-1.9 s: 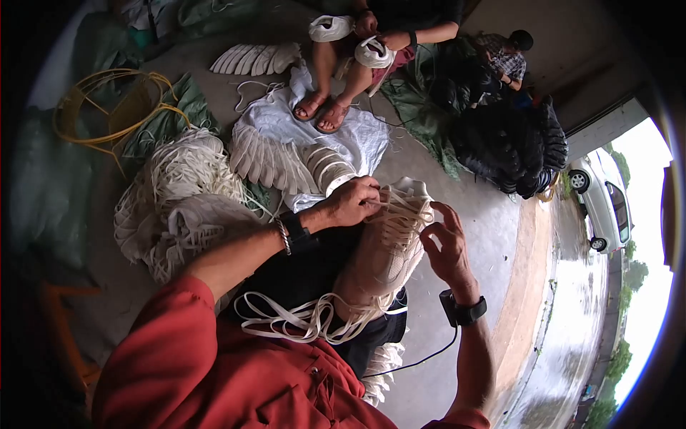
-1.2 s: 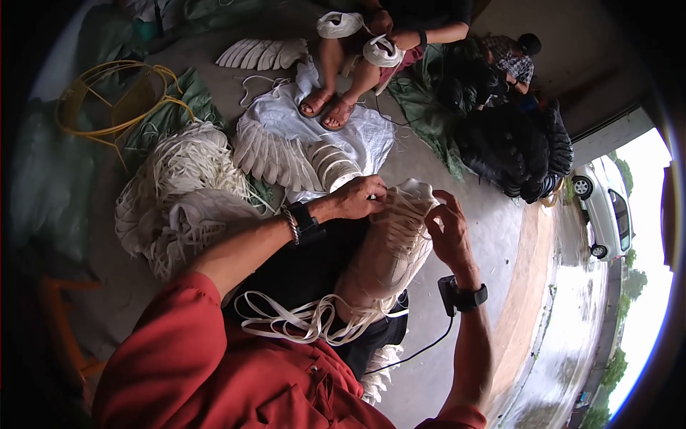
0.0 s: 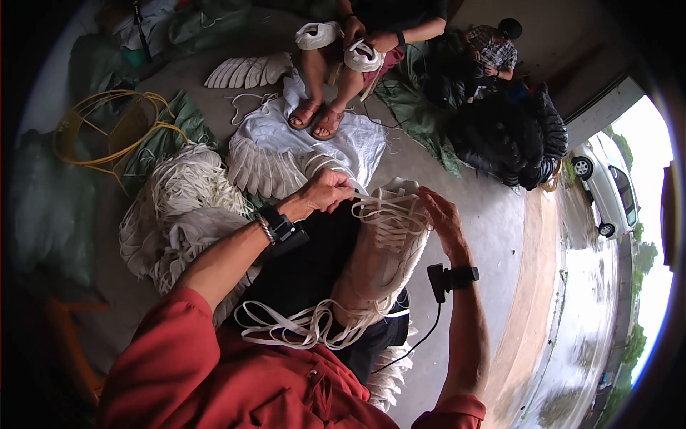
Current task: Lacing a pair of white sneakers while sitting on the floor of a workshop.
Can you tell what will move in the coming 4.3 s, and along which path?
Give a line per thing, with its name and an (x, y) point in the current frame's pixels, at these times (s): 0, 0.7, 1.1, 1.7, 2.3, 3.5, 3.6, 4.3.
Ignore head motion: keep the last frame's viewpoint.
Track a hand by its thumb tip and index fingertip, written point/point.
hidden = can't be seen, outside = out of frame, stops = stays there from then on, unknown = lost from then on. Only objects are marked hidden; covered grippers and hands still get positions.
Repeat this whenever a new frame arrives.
white sneaker upper: (391, 234) (393, 232) (460, 236) (539, 229) (504, 263) (512, 260) (514, 259) (503, 197)
white sneaker upper: hidden (357, 297) (389, 263) (397, 263) (398, 267) (406, 214) (404, 215) (343, 173)
white shoelace: hidden hidden (383, 296) (383, 296) (383, 296) (386, 257) (383, 258) (339, 289)
left hand: (353, 192)/(350, 197) (353, 217)/(355, 218) (380, 238)/(377, 230) (398, 273)/(392, 227) (389, 280)/(382, 248) (381, 222)/(390, 207) (378, 224)/(386, 209) (306, 253)/(298, 192)
right hand: (427, 196)/(420, 192) (432, 204)/(425, 195) (475, 239)/(468, 227) (527, 248)/(516, 230) (512, 275)/(505, 261) (506, 265)/(499, 252) (506, 264)/(500, 250) (490, 225)/(481, 209)

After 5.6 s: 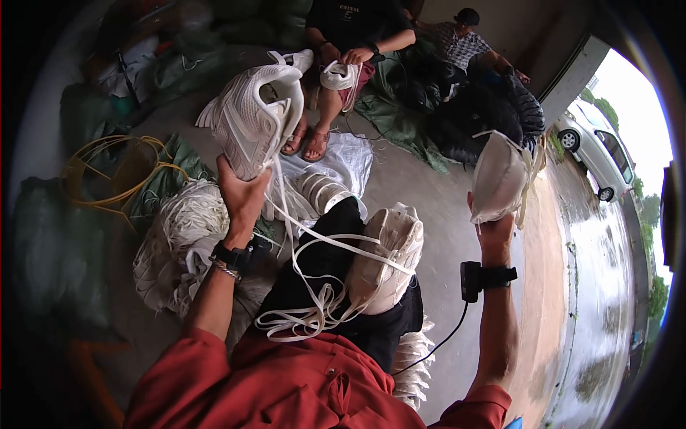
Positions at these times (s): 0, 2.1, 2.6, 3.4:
white sneaker upper: (502, 180) (405, 257) (411, 244) (411, 244)
white sneaker upper: (255, 118) (384, 223) (385, 183) (460, 187)
white shoelace: (311, 234) (393, 257) (376, 243) (397, 260)
left hand: (268, 165)/(234, 148) (360, 206)/(362, 201) (354, 205)/(342, 205) (386, 206)/(394, 192)
right hand: (507, 194)/(497, 179) (429, 201)/(423, 197) (384, 259)/(375, 245) (486, 201)/(494, 180)

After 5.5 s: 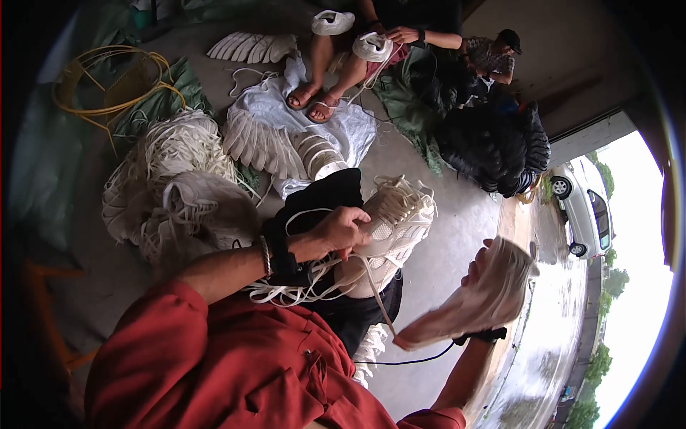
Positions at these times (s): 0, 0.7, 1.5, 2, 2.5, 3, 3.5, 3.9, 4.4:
white sneaker upper: (480, 296) (474, 370) (411, 207) (402, 217) (396, 223) (393, 225) (388, 229) (396, 227) (396, 227)
white shoelace: (370, 287) (358, 335) (373, 275) (373, 263) (377, 246) (376, 244) (377, 247) (395, 259) (390, 276)
left hand: (369, 239)/(367, 221) (370, 273)/(380, 251) (379, 268)/(382, 238) (365, 269)/(376, 255) (364, 244)/(352, 244) (390, 221)/(366, 218) (378, 230)/(364, 234) (389, 319)/(368, 321) (385, 306)/(376, 288)
right hand: (495, 259)/(488, 246) (493, 323)/(476, 297) (451, 182)/(432, 184) (439, 184)/(426, 192) (430, 180)/(433, 173) (413, 189)/(417, 170) (410, 191)/(411, 170) (426, 216)/(424, 202) (431, 220)/(433, 198)

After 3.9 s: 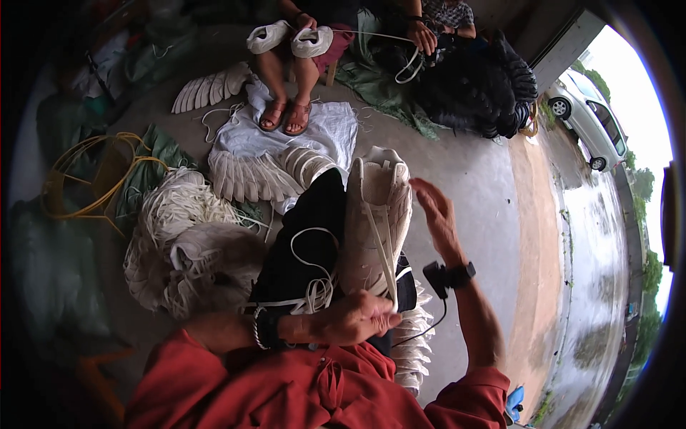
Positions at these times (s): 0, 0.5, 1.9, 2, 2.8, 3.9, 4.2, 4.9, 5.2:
white shoelace: (384, 257) (387, 274) (354, 287) (354, 287) (355, 263) (355, 261) (356, 254) (277, 193) (395, 197)
left hand: (396, 321)/(378, 327) (393, 306)/(380, 289) (366, 232)/(353, 223) (370, 223)/(347, 212) (364, 215)/(360, 221) (380, 230)/(359, 229) (373, 225)/(368, 230) (97, 169)/(102, 167) (176, 184)/(182, 182)
right hand: (414, 195)/(410, 179) (424, 195)/(417, 172) (368, 162)/(375, 160) (362, 162)/(371, 159) (403, 164)/(394, 160) (370, 283)/(366, 283) (385, 279)/(381, 276) (414, 233)/(413, 214) (514, 186)/(512, 186)

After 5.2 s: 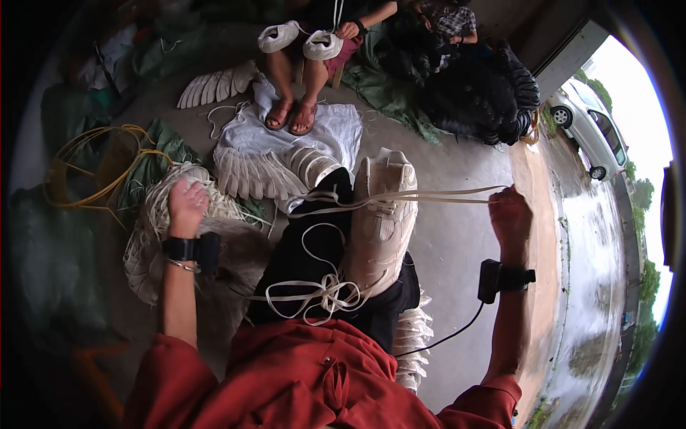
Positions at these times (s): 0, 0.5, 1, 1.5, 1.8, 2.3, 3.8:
white shoelace: (402, 196) (422, 205) (415, 207) (384, 208) (378, 208) (371, 213) (369, 211)
left hand: (185, 176)/(191, 175) (346, 213)/(348, 199) (329, 172)/(342, 180) (190, 200)/(188, 203) (144, 232)/(142, 235) (163, 222)/(164, 228) (370, 204)/(371, 198)
right hand: (515, 189)/(514, 189) (562, 210)/(560, 204) (569, 226)/(567, 222) (577, 257)/(578, 254) (579, 284)/(578, 282) (559, 292)/(558, 288) (381, 203)/(382, 196)

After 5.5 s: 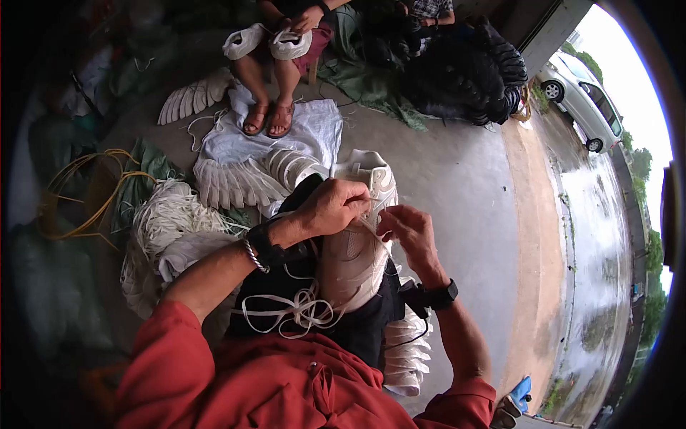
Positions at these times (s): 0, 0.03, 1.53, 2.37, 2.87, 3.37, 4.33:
white shoelace: (371, 225) (370, 225) (368, 216) (369, 215) (357, 206) (311, 201) (327, 208)
left hand: (370, 212)/(367, 211) (370, 218)/(367, 218) (364, 203)/(368, 215) (372, 210)/(374, 208) (336, 182)/(336, 184) (244, 175)/(247, 178) (140, 181)/(142, 187)
right hand: (385, 213)/(380, 215) (384, 213)/(378, 216) (389, 213)/(378, 192) (388, 211)/(378, 201) (380, 207)/(378, 201) (355, 204)/(352, 193) (374, 177)/(371, 178)

